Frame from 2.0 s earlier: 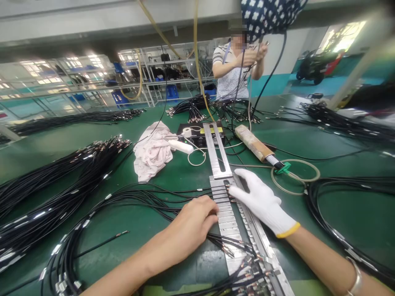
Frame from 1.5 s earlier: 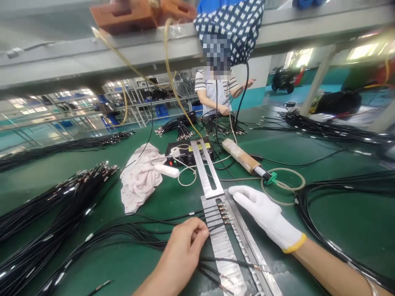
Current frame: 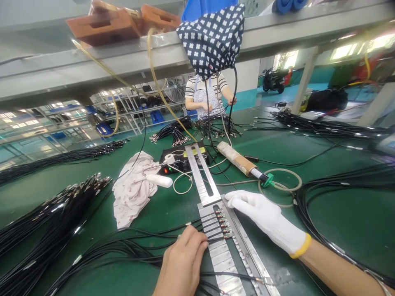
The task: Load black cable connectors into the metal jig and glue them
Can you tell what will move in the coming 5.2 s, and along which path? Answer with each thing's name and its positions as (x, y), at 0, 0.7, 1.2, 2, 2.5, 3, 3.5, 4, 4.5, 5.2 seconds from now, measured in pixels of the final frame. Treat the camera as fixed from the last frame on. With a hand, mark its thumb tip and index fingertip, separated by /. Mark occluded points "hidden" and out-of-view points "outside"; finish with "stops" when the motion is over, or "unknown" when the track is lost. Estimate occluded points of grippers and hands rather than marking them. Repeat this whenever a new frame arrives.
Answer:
black cable with metal connector: (223, 274) (223, 274) (223, 274) (221, 273) (211, 235) (210, 233) (212, 246) (211, 248) (212, 247) (208, 237)
left hand: (201, 240)/(208, 246) (204, 237)/(211, 245) (205, 241)/(214, 248) (208, 270)/(214, 272) (205, 239)/(208, 247) (205, 238)/(208, 239) (200, 244)/(205, 255) (198, 247)/(204, 258) (198, 248)/(206, 255) (196, 239)/(203, 248)
right hand: (231, 201)/(226, 202) (230, 205)/(226, 210) (224, 229)/(221, 200) (225, 209)/(224, 197) (235, 198)/(230, 201) (232, 215)/(245, 229) (233, 201)/(234, 209) (232, 203)/(233, 212) (231, 212)/(230, 218) (232, 222)/(239, 235)

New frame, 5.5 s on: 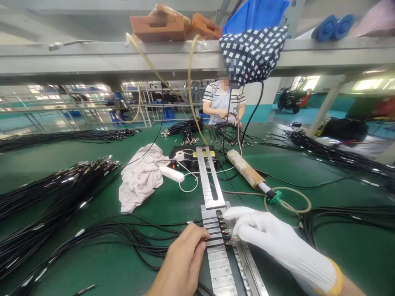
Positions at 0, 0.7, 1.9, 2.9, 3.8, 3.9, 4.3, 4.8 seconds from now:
black cable with metal connector: (214, 239) (214, 249) (216, 255) (217, 254) hidden hidden hidden hidden
black cable with metal connector: hidden hidden outside (215, 263) (217, 257) (217, 257) (217, 257) hidden
left hand: (203, 241)/(210, 246) (199, 251)/(207, 263) (200, 280)/(214, 272) (202, 259)/(207, 274) outside outside (189, 292)/(198, 295) (213, 286)/outside
right hand: (236, 230)/(241, 246) (241, 209)/(237, 213) (228, 242)/(228, 206) (245, 229)/(242, 226) (247, 235)/(238, 224) (247, 237)/(238, 225) (247, 237)/(239, 227) (252, 230)/(243, 224)

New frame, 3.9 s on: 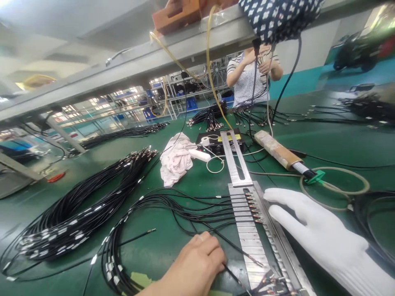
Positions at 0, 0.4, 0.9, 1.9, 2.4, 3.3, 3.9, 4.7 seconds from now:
black cable with metal connector: (238, 248) (237, 249) (256, 241) (247, 222) (246, 224) (244, 219) (247, 219) (251, 220)
left hand: (219, 259)/(223, 265) (220, 241)/(228, 244) (239, 237)/(246, 248) (235, 222)/(240, 231) (238, 225)/(242, 233) (234, 221)/(239, 229) (232, 221)/(243, 226) (230, 223)/(241, 224)
right hand: (273, 206)/(265, 198) (273, 205)/(264, 198) (278, 200)/(269, 196) (270, 215)/(269, 228) (266, 218)/(268, 233) (265, 217)/(265, 230) (280, 196)/(271, 199) (267, 217)/(269, 234)

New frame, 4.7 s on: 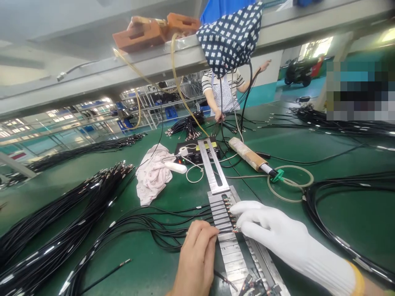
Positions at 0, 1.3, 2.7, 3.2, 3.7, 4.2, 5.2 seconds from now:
black cable with metal connector: (223, 233) (226, 236) (228, 236) (229, 241) (223, 235) (225, 233) (227, 235)
left hand: (210, 237)/(220, 237) (226, 241)/(234, 237) (232, 233)/(237, 240) (239, 241)/(235, 238) (212, 237)/(216, 242) (212, 233)/(222, 240) (217, 239)/(226, 244)
right hand: (242, 224)/(246, 241) (240, 224)/(243, 241) (240, 225)/(247, 243) (240, 226)/(245, 246) (246, 210)/(241, 216) (251, 205)/(245, 207) (236, 224)/(231, 203)

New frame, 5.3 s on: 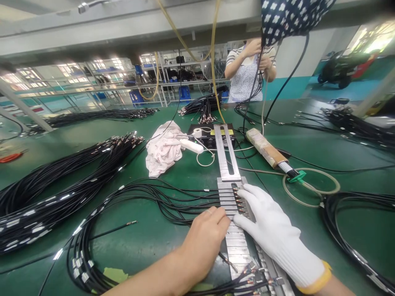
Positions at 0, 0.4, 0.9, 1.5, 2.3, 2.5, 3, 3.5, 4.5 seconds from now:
black cable with metal connector: (223, 257) (223, 257) (226, 227) (239, 229) (239, 224) stops
left hand: (222, 226)/(227, 230) (215, 237)/(232, 235) (215, 226)/(221, 234) (224, 231)/(232, 236) (223, 222)/(235, 227) (221, 223)/(233, 228) (223, 222)/(235, 229) (227, 222)/(236, 227) (232, 227)/(236, 226)

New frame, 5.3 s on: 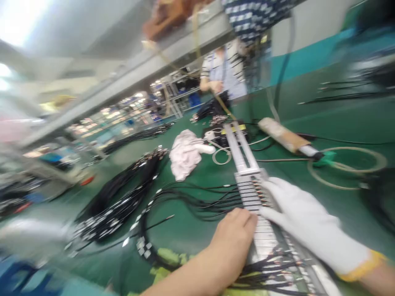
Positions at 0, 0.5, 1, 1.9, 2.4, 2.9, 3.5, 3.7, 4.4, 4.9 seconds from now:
black cable with metal connector: hidden outside (145, 271) (252, 219) (250, 201) (255, 212) (258, 215) (259, 215) (258, 216) (257, 218)
left hand: (251, 230)/(264, 224) outside (148, 250)/(150, 252) (246, 229)/(251, 228) (248, 202)/(253, 211) (245, 212)/(253, 219) (248, 213)/(256, 220) (249, 213)/(256, 220) (250, 213)/(259, 223) (245, 229)/(256, 220)

